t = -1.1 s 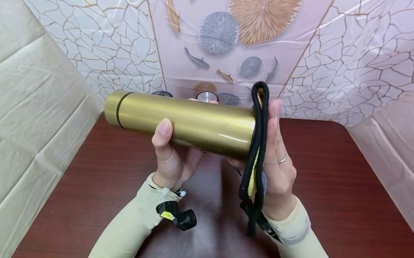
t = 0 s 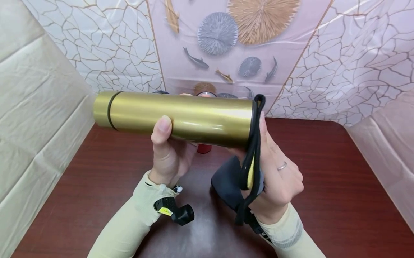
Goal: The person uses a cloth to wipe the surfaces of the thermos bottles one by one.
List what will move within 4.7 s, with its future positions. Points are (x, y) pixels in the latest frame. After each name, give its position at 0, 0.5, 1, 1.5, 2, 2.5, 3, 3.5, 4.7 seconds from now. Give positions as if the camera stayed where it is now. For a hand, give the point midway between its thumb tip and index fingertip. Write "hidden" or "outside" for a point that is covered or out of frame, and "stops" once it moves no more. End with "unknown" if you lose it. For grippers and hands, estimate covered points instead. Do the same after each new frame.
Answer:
gold thermos bottle: (175, 117) (182, 122) (174, 120) (169, 118) (153, 108) (206, 115) (237, 131) (241, 131) (240, 129)
dark gray and yellow cloth: (248, 163) (252, 157) (247, 166) (253, 166) (263, 157) (277, 154) (284, 152) (283, 149) (284, 171)
left hand: (187, 107) (191, 112) (187, 111) (185, 110) (187, 100) (226, 120) (246, 136) (245, 132) (241, 152)
right hand: (245, 133) (249, 139) (247, 131) (246, 136) (259, 126) (279, 123) (292, 117) (297, 114) (313, 135)

